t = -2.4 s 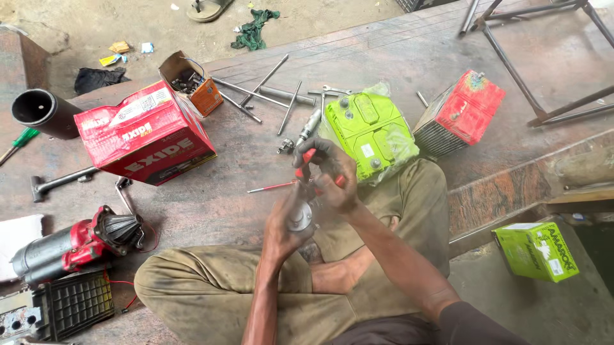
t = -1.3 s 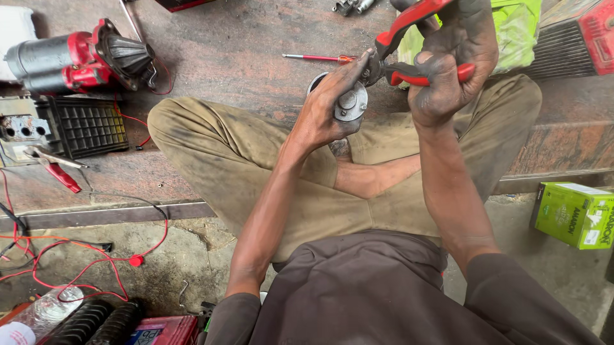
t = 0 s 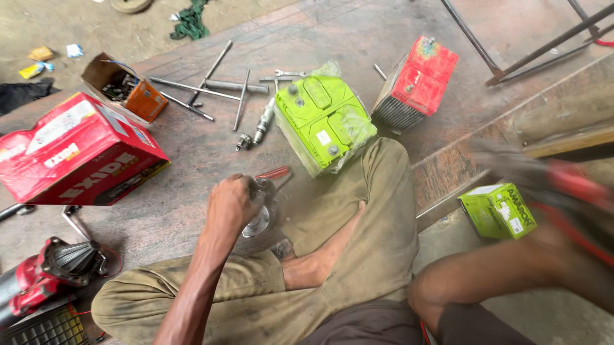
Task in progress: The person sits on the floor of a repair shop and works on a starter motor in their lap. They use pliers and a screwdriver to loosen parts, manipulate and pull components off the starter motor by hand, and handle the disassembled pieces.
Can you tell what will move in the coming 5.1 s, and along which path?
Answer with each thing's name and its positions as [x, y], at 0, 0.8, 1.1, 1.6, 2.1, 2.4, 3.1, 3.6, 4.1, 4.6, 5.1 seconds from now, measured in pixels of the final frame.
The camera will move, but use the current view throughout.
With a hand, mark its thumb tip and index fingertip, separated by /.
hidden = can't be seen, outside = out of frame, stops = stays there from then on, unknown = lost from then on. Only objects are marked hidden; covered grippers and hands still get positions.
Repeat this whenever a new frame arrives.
red-handled pliers: [566, 201] [338, 189] [330, 166] [286, 174] [274, 184] [265, 178] [279, 179] [256, 182] [336, 177] [304, 173] [303, 165]
starter motor with silver end cap: [256, 213] [257, 212] [260, 217] [260, 217] [260, 217] [263, 216] [266, 212] [264, 215] [272, 217] [266, 208] [270, 213]
left hand: [261, 194]/[254, 188] [260, 206]/[253, 191] [271, 202]/[259, 169] [266, 185]/[254, 162] [282, 225]/[240, 178] [278, 221]/[253, 187] [282, 222]/[253, 176] [285, 224]/[256, 189] [275, 187]/[263, 181] [257, 194]/[256, 191] [255, 191]/[252, 191]
right hand: [574, 209]/[589, 184] [326, 196]/[332, 181] [341, 169]/[338, 140] [299, 169]/[298, 136] [285, 192]/[268, 163] [277, 163]/[264, 177] [301, 171]/[287, 150] [273, 170]/[264, 177] [333, 168]/[324, 163] [296, 168]/[297, 162] [285, 160]/[295, 140]

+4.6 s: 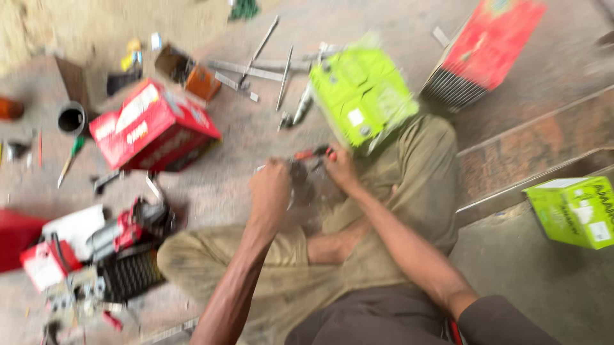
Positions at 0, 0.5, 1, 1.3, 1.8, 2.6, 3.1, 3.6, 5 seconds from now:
starter motor with silver end cap: [291, 187] [292, 192] [281, 194] [280, 196] [280, 197] [286, 195] [294, 192] [285, 199] [293, 183]
left hand: [282, 173]/[281, 170] [278, 170]/[276, 170] [276, 167]/[276, 165] [275, 176]/[277, 168] [273, 173]/[275, 161] [290, 179]/[284, 172] [293, 178]/[289, 173] [279, 179]/[279, 174] [297, 195]/[291, 177]
right hand: [320, 150]/[321, 144] [311, 141]/[323, 121] [301, 172]/[299, 157] [300, 177]/[284, 171] [296, 178]/[275, 171] unknown

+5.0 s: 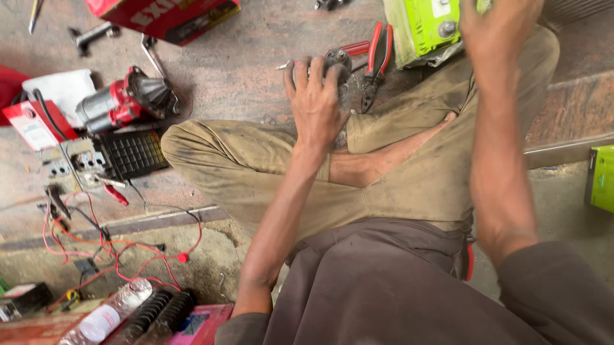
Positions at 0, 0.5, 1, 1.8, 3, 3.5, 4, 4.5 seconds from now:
starter motor with silver end cap: [335, 75] [318, 91] [322, 89] [318, 87] [328, 87] [328, 87] [331, 87] [327, 88]
small dark strip of sandpaper: hidden hidden [390, 63] [368, 42] [344, 72] [340, 72] [349, 74] [384, 76]
left hand: [336, 92]/[337, 66] [306, 89]/[297, 71] [348, 105]/[351, 97] [332, 79]/[342, 72] [352, 87]/[357, 75] [353, 88]/[355, 80] [355, 92]/[357, 82] [359, 103]/[363, 97]

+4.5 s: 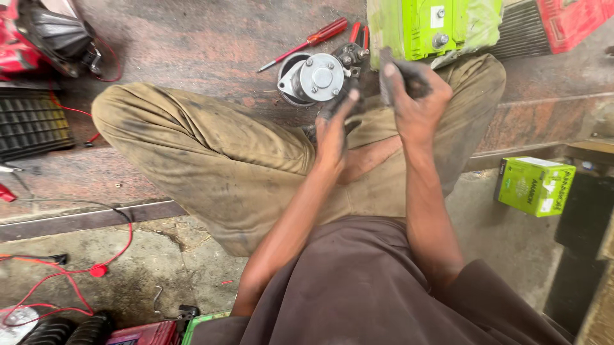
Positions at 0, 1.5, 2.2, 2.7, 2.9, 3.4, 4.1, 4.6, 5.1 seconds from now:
small dark strip of sandpaper: [387, 73] [357, 67] [365, 77] [379, 86] [354, 67] [361, 92] [376, 82] [363, 65] [365, 82]
left hand: [354, 96]/[354, 91] [345, 51]/[343, 56] [341, 56]/[340, 54] [343, 58]/[337, 54] [342, 58]/[336, 55] [340, 54]/[337, 51] [328, 103]/[340, 96] [342, 84]/[346, 76] [357, 87]/[352, 78]
right hand: [390, 68]/[393, 64] [360, 62]/[365, 48] [363, 81]/[371, 59] [368, 87]/[372, 69] [357, 83]/[362, 64] [361, 95]/[364, 74] [379, 85]/[389, 65] [363, 79]/[366, 59] [373, 86]/[372, 66]

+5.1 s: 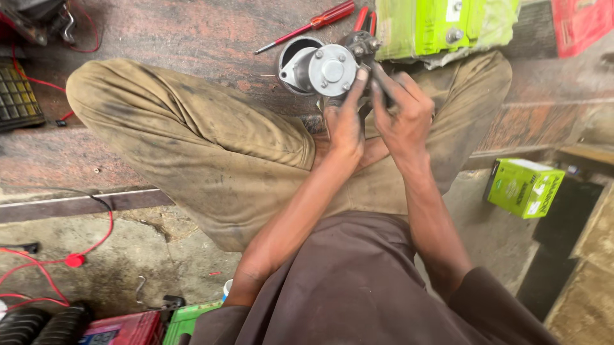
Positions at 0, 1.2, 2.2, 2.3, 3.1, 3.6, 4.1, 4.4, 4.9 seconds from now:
small dark strip of sandpaper: [372, 75] [368, 61] [356, 68] [360, 56] [366, 50] [369, 49] [366, 43] [370, 49] [373, 66]
left hand: [361, 79]/[355, 69] [356, 82]/[354, 78] [345, 66]/[349, 49] [347, 60]/[351, 45] [350, 56]/[345, 47] [350, 54]/[346, 44] [350, 54]/[345, 49] [353, 52]/[346, 45] [354, 59]/[349, 51]
right hand: [380, 80]/[382, 58] [380, 86]/[377, 64] [356, 72]/[358, 63] [360, 64]/[365, 54] [369, 54]/[379, 41] [370, 52]/[378, 40] [369, 50]/[375, 32] [372, 47]/[380, 31] [375, 71]/[391, 50]

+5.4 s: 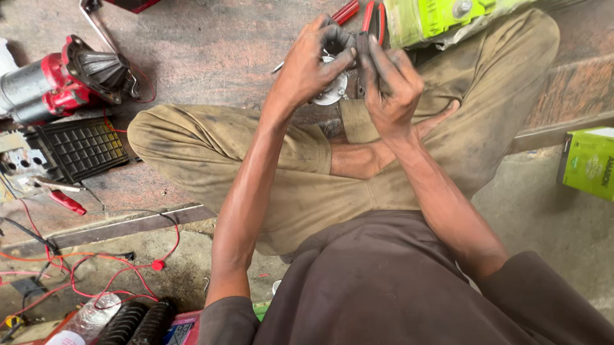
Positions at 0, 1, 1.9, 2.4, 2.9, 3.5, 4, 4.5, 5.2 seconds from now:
small dark strip of sandpaper: [364, 51] [361, 49] [361, 51] [360, 54] [383, 71] [360, 59] [377, 58] [375, 56] [352, 43]
left hand: [352, 53]/[344, 50] [349, 48]/[343, 44] [349, 52]/[340, 37] [348, 53]/[341, 45] [349, 51]/[344, 41] [349, 60]/[344, 45] stops
right hand: [365, 57]/[371, 36] [366, 61]/[384, 28] [363, 57]/[368, 43] [361, 60]/[366, 43] [383, 59]/[396, 36] [362, 67]/[369, 50] [371, 67]/[377, 51] [376, 60]/[382, 44] [355, 60]/[363, 46]

